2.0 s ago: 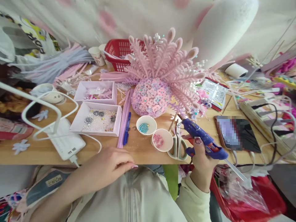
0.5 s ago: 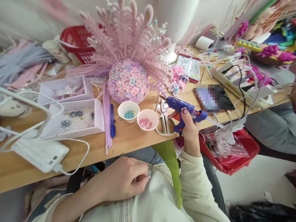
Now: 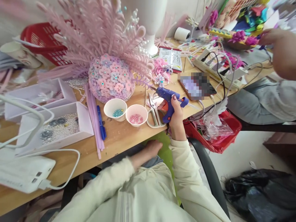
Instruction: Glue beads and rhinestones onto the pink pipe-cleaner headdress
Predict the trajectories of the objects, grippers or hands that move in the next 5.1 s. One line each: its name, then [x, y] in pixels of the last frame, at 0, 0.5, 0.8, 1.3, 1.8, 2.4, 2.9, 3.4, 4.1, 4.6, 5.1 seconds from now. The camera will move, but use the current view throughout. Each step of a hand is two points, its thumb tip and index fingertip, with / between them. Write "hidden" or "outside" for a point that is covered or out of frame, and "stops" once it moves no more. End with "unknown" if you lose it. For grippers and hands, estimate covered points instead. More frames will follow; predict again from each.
blue hot glue gun: [170, 97] [180, 96] [180, 95] [181, 94] [183, 90] [181, 91] [180, 91] [181, 92] [181, 93] [180, 95] [179, 97]
left hand: [166, 154]/[165, 148] [173, 151]/[174, 146] [172, 155]/[172, 152] [118, 108]/[119, 104] [105, 85]/[108, 82] [108, 85]/[105, 77] [105, 86]/[103, 80] [105, 86]/[102, 79] [106, 86]/[102, 80] [100, 82]/[99, 76] [77, 92]/[81, 89]
right hand: [172, 96]/[162, 104] [183, 95]/[173, 102] [184, 95]/[172, 103] [184, 92]/[174, 102] [185, 87]/[175, 99] [181, 90]/[174, 98] [181, 90]/[173, 98] [181, 91]/[173, 98] [182, 92]/[175, 100] [182, 93]/[173, 102] [180, 95]/[171, 105]

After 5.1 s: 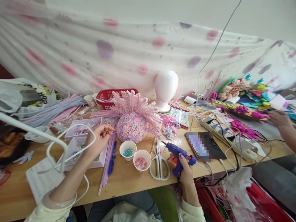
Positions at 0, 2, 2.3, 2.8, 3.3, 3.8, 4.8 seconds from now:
blue hot glue gun: [179, 153] [153, 145] [154, 144] [153, 144] [157, 143] [163, 141] [163, 141]
left hand: [110, 132]/[113, 130] [135, 164]/[139, 171] unknown
right hand: [178, 152]/[172, 158] [149, 146]/[153, 146] [149, 147]/[153, 146] [148, 147]/[153, 144] [153, 146]/[156, 146] [158, 143]/[163, 143] [159, 144]/[163, 143]

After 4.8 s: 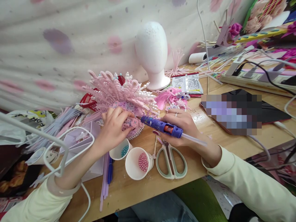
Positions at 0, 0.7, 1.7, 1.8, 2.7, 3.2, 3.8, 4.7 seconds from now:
blue hot glue gun: [161, 126] [162, 128] [143, 116] [144, 115] [166, 102] [159, 117] [129, 120] [138, 127]
left hand: [132, 125]/[132, 119] [104, 112]/[111, 113] unknown
right hand: [155, 132]/[162, 129] [156, 131]/[163, 132] [136, 111]/[137, 114] [137, 110]/[137, 113] [159, 95]/[160, 98] [147, 118]/[160, 129] [115, 129]/[140, 129] [135, 131]/[142, 132]

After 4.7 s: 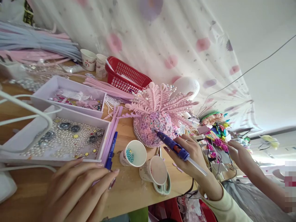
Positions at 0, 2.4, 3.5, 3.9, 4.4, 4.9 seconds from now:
blue hot glue gun: [173, 146] [189, 146] [184, 148] [189, 150] [190, 150] [191, 151]
left hand: [99, 185]/[116, 175] [156, 177]/[150, 168] [164, 179]/[157, 179] [155, 131]/[157, 132] [151, 128]/[152, 131] [150, 128]/[151, 130]
right hand: [168, 147]/[174, 151] [193, 146]/[181, 148] [188, 147]/[175, 149] [192, 150]/[178, 152] stops

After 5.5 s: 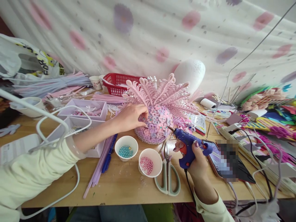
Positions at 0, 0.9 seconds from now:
left hand: [145, 124]/[143, 119] [128, 119]/[123, 119]

